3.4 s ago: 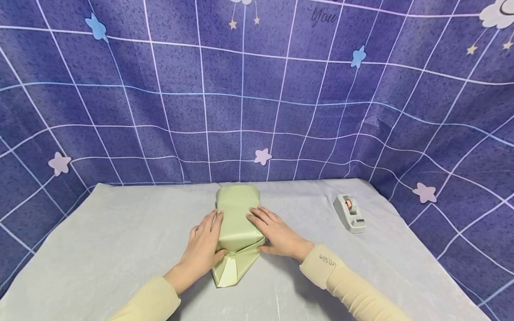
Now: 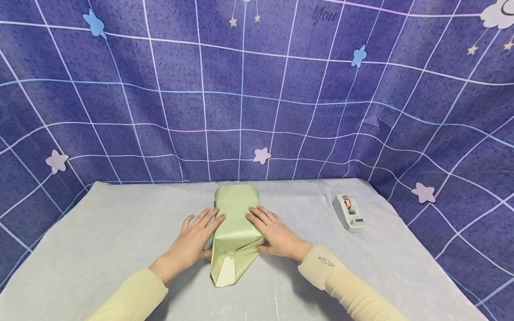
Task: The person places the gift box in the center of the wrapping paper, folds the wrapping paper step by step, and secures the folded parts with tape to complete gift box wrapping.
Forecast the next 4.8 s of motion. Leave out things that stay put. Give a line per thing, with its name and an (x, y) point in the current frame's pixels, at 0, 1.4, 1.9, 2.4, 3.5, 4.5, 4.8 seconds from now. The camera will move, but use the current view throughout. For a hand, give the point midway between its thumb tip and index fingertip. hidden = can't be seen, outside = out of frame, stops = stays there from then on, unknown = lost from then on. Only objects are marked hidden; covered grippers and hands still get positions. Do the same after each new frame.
left hand: (214, 236) (223, 234) (223, 235) (223, 233) (227, 235) (223, 233) (223, 232)

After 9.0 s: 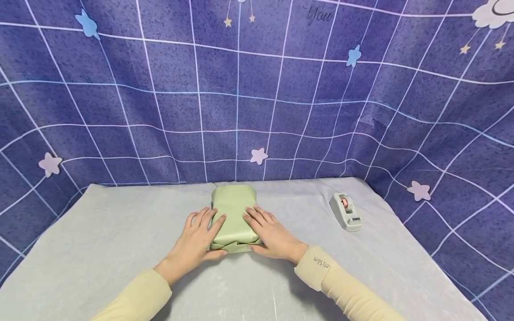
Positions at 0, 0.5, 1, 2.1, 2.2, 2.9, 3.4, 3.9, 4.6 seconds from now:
right hand: (240, 230) (241, 231) (241, 231) (242, 233) (242, 233) (242, 232) (242, 232) (242, 231) (293, 200)

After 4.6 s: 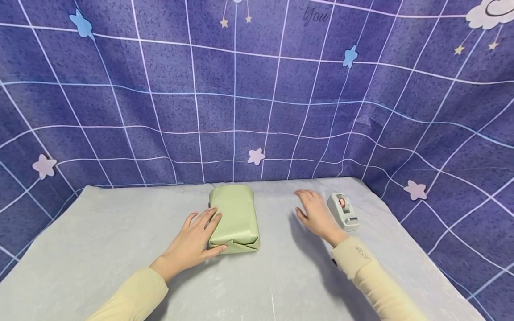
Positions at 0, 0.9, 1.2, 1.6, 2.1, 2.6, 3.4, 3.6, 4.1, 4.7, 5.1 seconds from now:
right hand: (290, 200) (346, 208) (346, 209) (348, 212) (349, 213) (349, 213) (351, 209) (352, 210) (353, 210) (354, 217) (354, 220)

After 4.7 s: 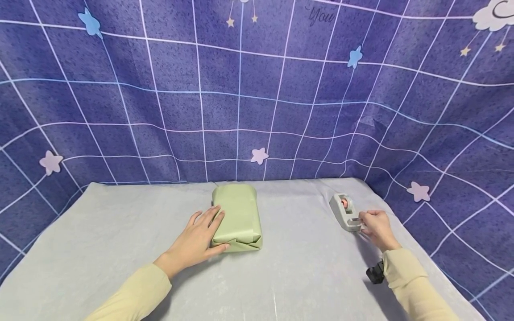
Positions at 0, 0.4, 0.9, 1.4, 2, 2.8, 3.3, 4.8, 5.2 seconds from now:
piece of clear tape: (357, 218) (355, 219) (356, 222) (355, 222) (355, 220) (355, 213) (324, 204) (242, 239) (236, 242)
right hand: (357, 218) (357, 220) (356, 221) (355, 220) (354, 219) (356, 209) (323, 201) (246, 231) (243, 232)

